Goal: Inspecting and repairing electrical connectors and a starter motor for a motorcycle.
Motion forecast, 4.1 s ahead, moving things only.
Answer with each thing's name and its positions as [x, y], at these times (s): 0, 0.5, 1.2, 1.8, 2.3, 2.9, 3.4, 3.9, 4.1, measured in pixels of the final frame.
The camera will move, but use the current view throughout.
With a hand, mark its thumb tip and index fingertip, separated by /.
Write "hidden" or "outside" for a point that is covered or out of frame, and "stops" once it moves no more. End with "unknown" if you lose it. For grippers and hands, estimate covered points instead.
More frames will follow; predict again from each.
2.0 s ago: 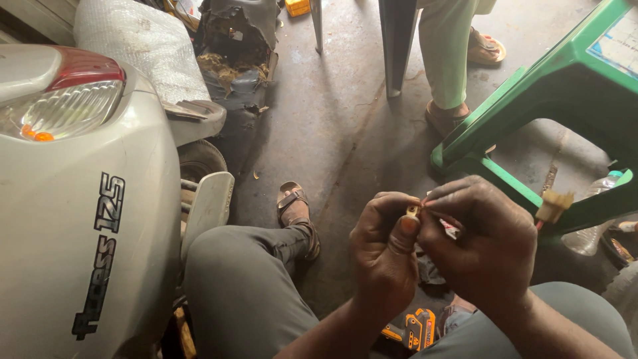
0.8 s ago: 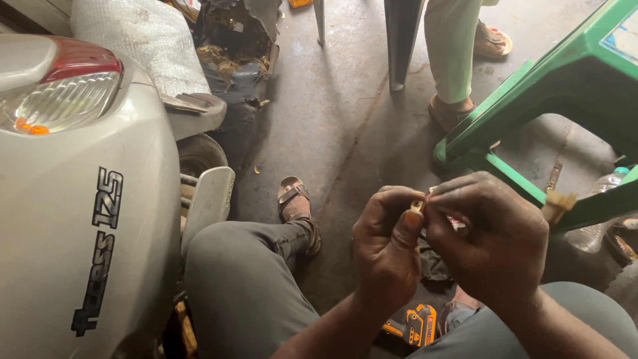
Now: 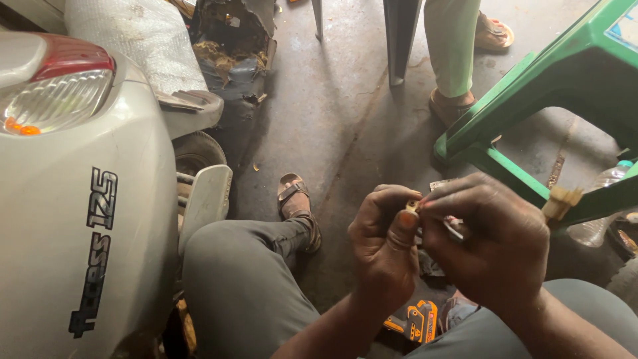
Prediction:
short wire harness with cream connectors: [412, 207] [414, 208] [415, 208] [397, 267] [346, 241] [326, 222] [330, 224] [337, 225] [340, 226]
left hand: [410, 212]/[419, 198] [403, 213]/[415, 197] [405, 215]/[417, 199] [378, 256]/[378, 239] [346, 254]/[342, 239] [328, 231]/[322, 219] [330, 236]/[324, 222] [332, 234]/[328, 222] [332, 235]/[331, 223]
right hand: [426, 213]/[439, 204] [435, 214]/[445, 205] [425, 215]/[440, 205] [460, 215]/[465, 200] [403, 236]/[400, 214] [358, 238]/[359, 224] [351, 244]/[349, 222] [352, 241]/[349, 225] [358, 249]/[353, 230]

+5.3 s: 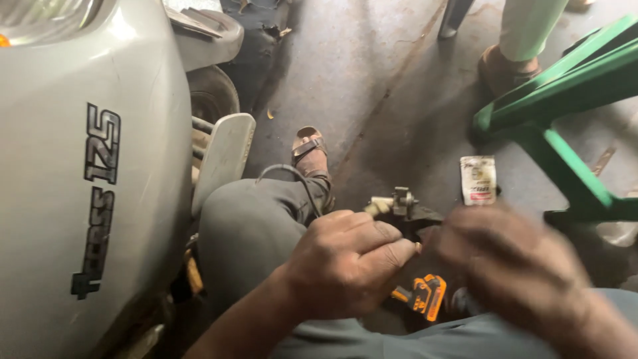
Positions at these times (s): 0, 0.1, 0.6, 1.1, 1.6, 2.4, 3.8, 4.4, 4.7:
short wire harness with cream connectors: [377, 208] [389, 214] [427, 272] [428, 257] [435, 259] [419, 281] [420, 246] [422, 246] [408, 271]
left hand: [406, 271]/[412, 252] [406, 275]/[414, 258] [411, 277]/[417, 262] [423, 269]/[426, 257] [423, 268]/[425, 255] [410, 264]/[412, 255] stops
right hand: [467, 252]/[443, 235] [472, 253]/[455, 231] [467, 238]/[467, 233] [431, 309]/[433, 278] [471, 275]/[485, 250] [452, 270]/[466, 244] [429, 257]/[441, 241] [420, 262]/[428, 247] [417, 256]/[425, 245]

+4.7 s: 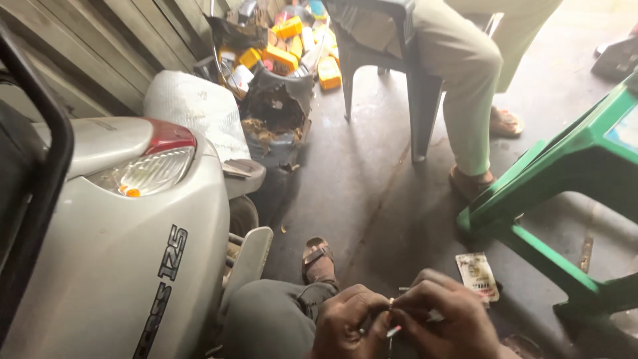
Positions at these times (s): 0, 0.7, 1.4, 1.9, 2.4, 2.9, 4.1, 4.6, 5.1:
short wire harness with cream connectors: [392, 324] [378, 331] [401, 357] outside [404, 343] [406, 340] [395, 335] [390, 344] [396, 358]
left hand: [390, 315]/[390, 305] [372, 309]/[368, 298] [408, 333]/[408, 317] [402, 333]/[401, 328] [393, 329]/[391, 310] [400, 339]/[395, 319] [401, 326]/[394, 315] [400, 324]/[397, 320] [402, 339]/[409, 332]
right hand: [398, 312]/[402, 302] [425, 294]/[426, 282] [415, 333]/[414, 318] [409, 337]/[405, 321] [416, 332]/[412, 319] [414, 327]/[408, 320] [405, 329]/[402, 321] [406, 341]/[401, 317] [417, 319]/[408, 306]

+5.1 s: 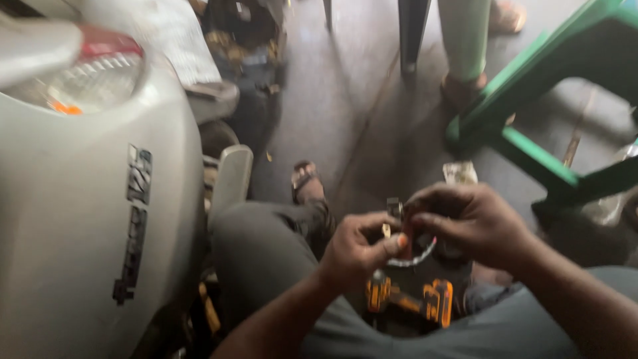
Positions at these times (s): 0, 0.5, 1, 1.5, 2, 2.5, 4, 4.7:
short wire harness with cream connectors: [397, 259] [381, 225] [378, 223] [380, 228] [374, 244] [374, 195] [363, 226] [352, 123]
left hand: [404, 240]/[410, 235] [395, 230]/[401, 239] [389, 229]/[393, 237] [394, 234]/[396, 242] [374, 212]/[389, 218] [378, 213]/[385, 213] [365, 154]/[361, 152] [359, 128]/[362, 131]
right hand: [418, 222]/[409, 211] [408, 237]/[407, 219] [402, 238]/[399, 228] [410, 223]/[409, 212] [392, 241]/[388, 230] [392, 225]/[389, 203] [509, 165]/[516, 165] [417, 251]/[418, 245]

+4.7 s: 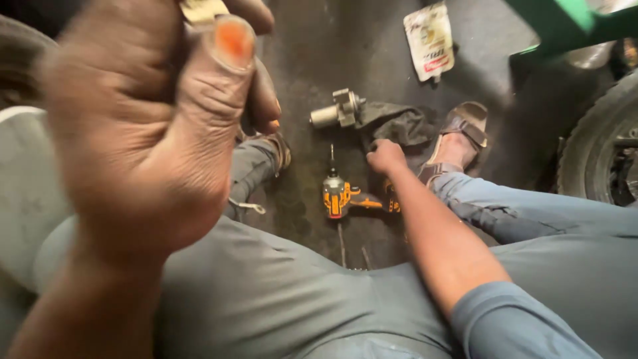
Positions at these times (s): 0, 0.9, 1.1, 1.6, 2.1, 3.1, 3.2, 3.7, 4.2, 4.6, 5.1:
short wire harness with cream connectors: [204, 10] hidden hidden outside hidden hidden hidden hidden [326, 21] [318, 30] [317, 29]
dark cloth rag: [397, 125] [397, 125] [397, 125] [387, 118] [389, 83] [425, 67] stops
black-handled screwdriver: hidden hidden hidden hidden hidden [370, 111] [370, 110] [355, 126] [347, 115] [357, 110] [370, 113]
left hand: [230, 28]/[249, 31] [288, 4]/[284, 64] [307, 2]/[291, 72] outside/[287, 58] [302, 14]/[298, 49] [305, 12]/[308, 51] [299, 7]/[309, 48] [326, 5]/[327, 22] [337, 36]/[326, 31] [328, 40]/[314, 35] [327, 35]/[306, 32]
right hand: [370, 154]/[370, 147] [359, 141]/[367, 136] [350, 145]/[364, 136] [347, 149]/[362, 140] [414, 86]/[428, 86] [368, 117]/[376, 112] [369, 119]/[376, 112] [343, 124]/[355, 125] [344, 124]/[355, 119] [352, 119]/[361, 117] [356, 112]/[358, 110]

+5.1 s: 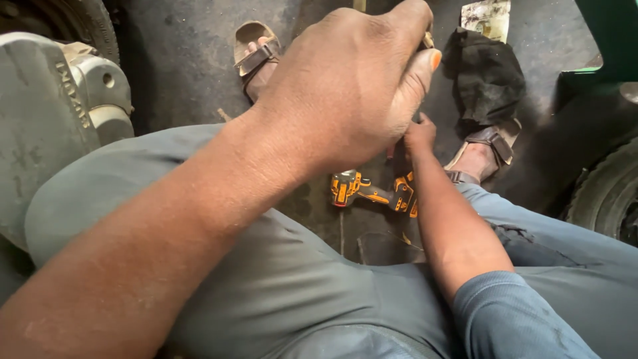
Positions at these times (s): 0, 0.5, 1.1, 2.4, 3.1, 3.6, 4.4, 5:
short wire harness with cream connectors: [428, 41] [422, 57] [514, 46] [520, 261] [443, 217] [443, 213] [479, 272] [469, 283]
black-handled screwdriver: [414, 120] [438, 107] [529, 57] outside outside outside [552, 205] [526, 230]
left hand: [438, 52]/[412, 41] [434, 74]/[404, 62] [517, 86]/[482, 72] [479, 265]/[486, 269] [529, 265]/[534, 252] [527, 273]/[532, 256] [508, 308]/[522, 288] [495, 342]/[479, 328]
right hand: [400, 116]/[402, 114] [403, 116]/[406, 121] [498, 87]/[499, 52] [555, 276]/[544, 243] [536, 266]/[541, 244] [538, 260]/[538, 238] [494, 228]/[501, 216] [481, 247]/[495, 237]

